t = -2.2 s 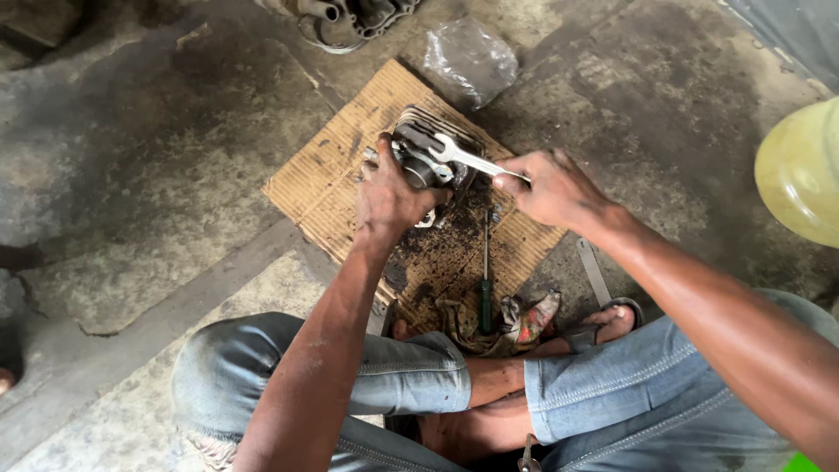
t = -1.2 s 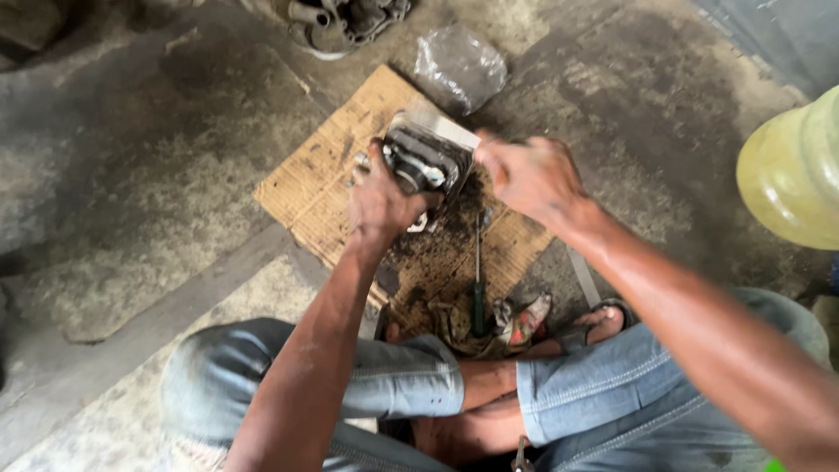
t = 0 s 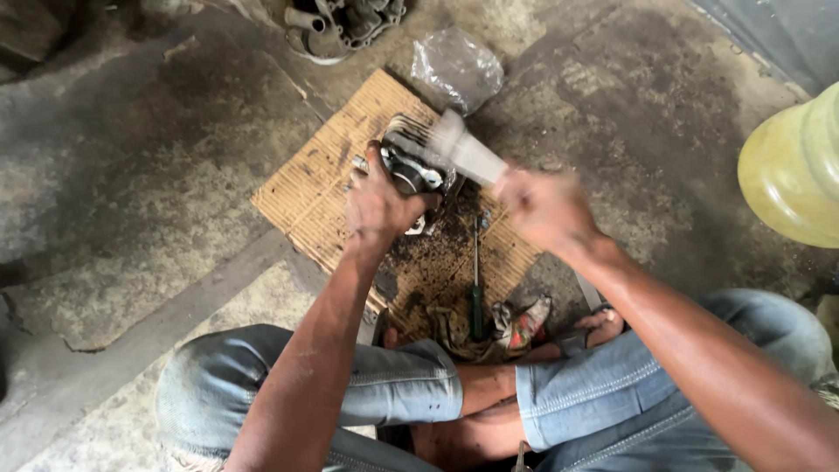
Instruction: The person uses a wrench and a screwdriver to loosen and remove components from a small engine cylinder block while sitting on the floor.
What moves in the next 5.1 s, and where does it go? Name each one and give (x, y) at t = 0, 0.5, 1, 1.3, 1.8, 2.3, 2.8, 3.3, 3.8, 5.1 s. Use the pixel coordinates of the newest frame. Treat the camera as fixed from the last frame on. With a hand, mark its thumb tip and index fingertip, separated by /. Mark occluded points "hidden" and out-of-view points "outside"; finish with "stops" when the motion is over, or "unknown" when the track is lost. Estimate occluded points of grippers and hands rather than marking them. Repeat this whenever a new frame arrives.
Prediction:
finned engine cylinder block: (416, 167) (419, 164) (418, 166) (416, 163) (414, 163) (389, 210) (386, 209) (395, 186) stops
silver open-end wrench: (481, 163) (481, 137) (479, 175) (478, 174) (475, 184) (491, 174) (495, 172) (484, 169) (473, 158) (479, 155)
left hand: (439, 197)/(359, 144) (438, 201)/(357, 144) (440, 196)/(360, 143) (437, 197)/(358, 142) (435, 199)/(360, 146) (387, 230)/(389, 142) (377, 218)/(369, 181) (370, 157)/(352, 191) (367, 144)/(332, 175) (366, 137)/(326, 153)
right hand: (510, 189)/(502, 196) (505, 168)/(503, 149) (512, 195)/(507, 189) (507, 192)/(500, 184) (497, 202)/(494, 189) (508, 190)/(510, 185) (513, 187)/(516, 183) (504, 193)/(500, 181) (482, 185)/(479, 165) (497, 185)/(488, 175)

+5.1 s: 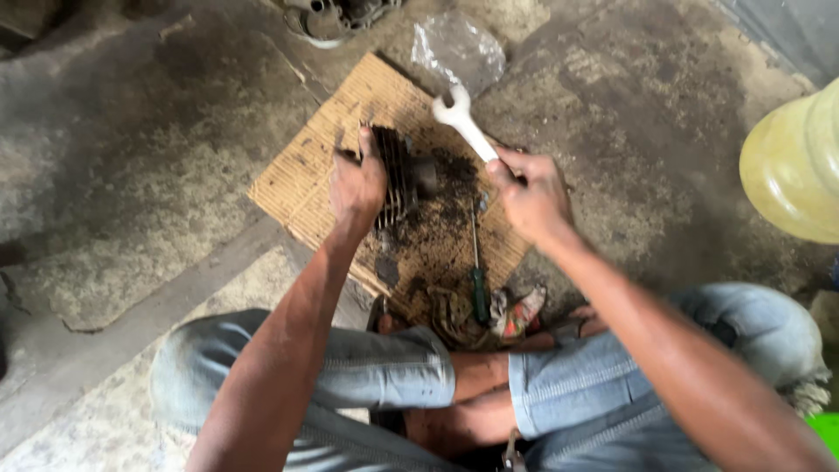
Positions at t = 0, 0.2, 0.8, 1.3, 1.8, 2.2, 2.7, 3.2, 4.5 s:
finned engine cylinder block: (395, 178) (391, 176) (395, 175) (418, 187) (414, 182) (416, 181) (413, 183) (416, 182) (409, 178)
silver open-end wrench: (481, 146) (460, 199) (467, 185) (478, 159) (504, 143) (462, 175) (468, 164) (469, 154) (445, 206)
left hand: (368, 125)/(327, 140) (362, 130)/(324, 144) (364, 128)/(332, 136) (397, 125)/(388, 145) (389, 122)/(382, 145) (386, 121)/(379, 138) (389, 125)/(377, 131) (383, 126)/(378, 145) (381, 114)/(369, 130)
right hand: (498, 176)/(490, 166) (478, 216)/(468, 212) (485, 206)/(479, 203) (501, 187)/(500, 189) (504, 159)/(496, 180) (477, 200)/(476, 203) (483, 185)/(481, 188) (484, 180)/(475, 187) (473, 188)/(472, 203)

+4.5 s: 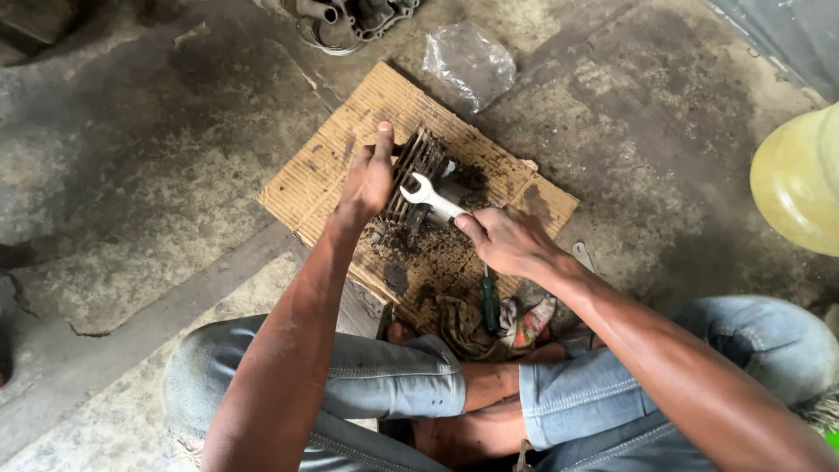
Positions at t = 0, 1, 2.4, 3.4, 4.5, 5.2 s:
silver open-end wrench: (452, 210) (466, 187) (459, 209) (465, 196) (466, 212) (467, 178)
left hand: (390, 117)/(377, 133) (380, 123)/(390, 170) (385, 121)/(379, 152) (383, 117)/(388, 146) (384, 116)/(384, 130) (374, 117)/(377, 130)
right hand: (481, 192)/(479, 207) (472, 202)/(482, 228) (467, 223)/(476, 228) (473, 208)/(502, 230) (472, 224)/(500, 247) (474, 186)/(504, 213)

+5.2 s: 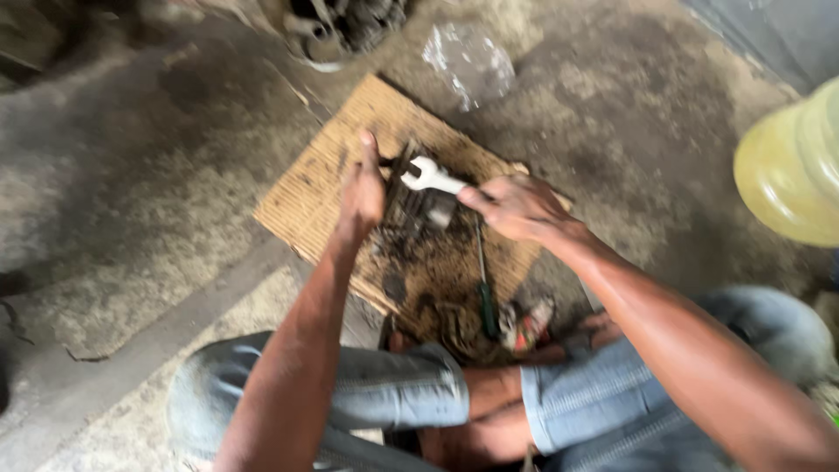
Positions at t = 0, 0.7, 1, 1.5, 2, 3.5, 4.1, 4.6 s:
finned engine cylinder block: (413, 194) (412, 192) (414, 194) (412, 192) (438, 200) (415, 191) stops
silver open-end wrench: (458, 187) (480, 128) (461, 155) (442, 195) (500, 168) (450, 202) (443, 228) (461, 203)
left hand: (363, 133)/(366, 144) (358, 143)/(387, 162) (361, 141)/(367, 148) (368, 134)/(376, 161) (411, 136)/(408, 169) (381, 129)/(383, 151) (370, 136)/(370, 164) (368, 140)/(372, 174)
right hand: (464, 196)/(495, 220) (481, 132)/(486, 177) (460, 163)/(480, 204) (451, 203)/(476, 227) (508, 181)/(510, 215) (466, 215)/(474, 235) (455, 235)/(489, 254) (468, 211)/(483, 234)

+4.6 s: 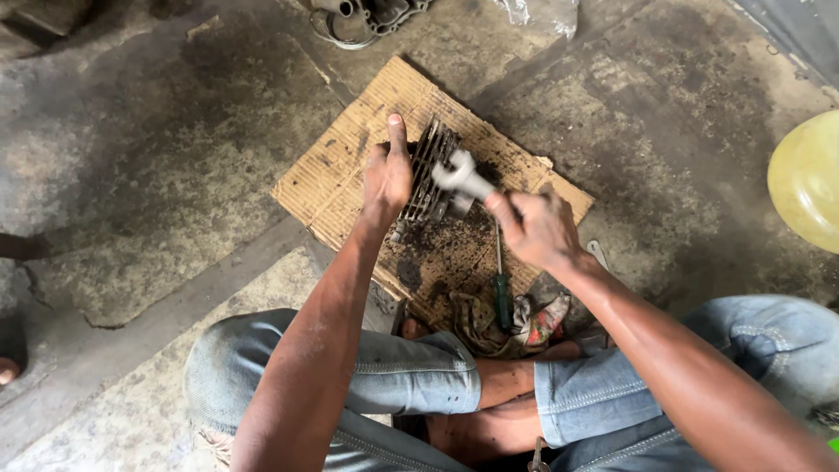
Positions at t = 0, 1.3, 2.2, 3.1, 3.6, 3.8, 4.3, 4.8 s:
silver open-end wrench: (484, 191) (533, 227) stops
green-handled screwdriver: (501, 271) (500, 263) (512, 139) (489, 116) (476, 109) (468, 88) (435, 159) (443, 164)
left hand: (392, 122)/(393, 158) (404, 123)/(408, 169) (385, 126)/(394, 170) (393, 125)/(391, 151) (400, 124)/(416, 164) (397, 126)/(413, 156) (419, 134)/(415, 151) (429, 138)/(422, 160)
right hand: (490, 201)/(503, 225) (505, 286)/(509, 251) (541, 123)/(537, 115) (510, 89)/(509, 82) (493, 76)/(500, 73) (474, 58)/(478, 53) (437, 122)/(423, 99) (465, 109)/(451, 94)

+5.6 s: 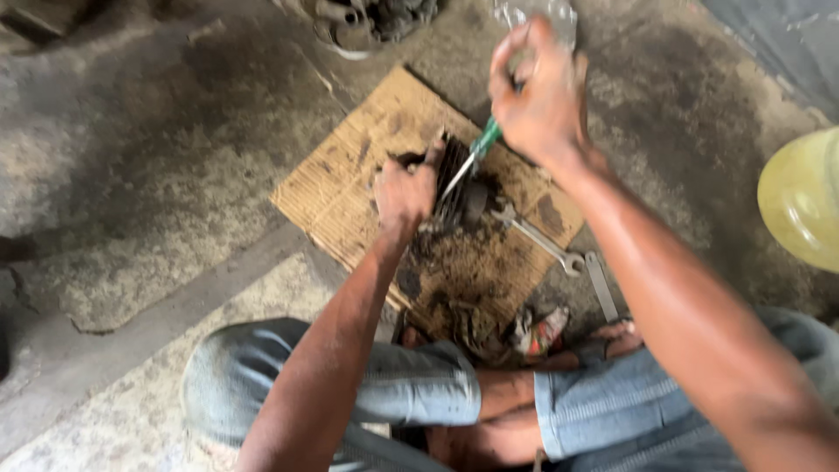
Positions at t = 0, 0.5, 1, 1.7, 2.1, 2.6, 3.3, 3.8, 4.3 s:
finned engine cylinder block: (448, 186) (442, 187) (441, 185) (444, 187) (447, 189) (434, 189) (441, 188) (476, 191) (490, 186)
green-handled screwdriver: (481, 147) (508, 89) (469, 113) (452, 161) (460, 152) (441, 158) (497, 100) (580, 174) (595, 174)
left hand: (436, 142)/(425, 153) (426, 140)/(415, 158) (426, 140)/(418, 157) (435, 137)/(419, 171) (428, 141)/(414, 188) (416, 139)/(412, 180) (423, 144)/(401, 158) (513, 164)/(483, 169) (510, 153)/(481, 156)
right hand: (509, 74)/(500, 54) outside (491, 57)/(482, 39) (476, 93)/(467, 84) (466, 82)/(459, 78) (431, 64)/(434, 103) outside/(517, 36) (657, 100)/(630, 133) (680, 102)/(652, 138)

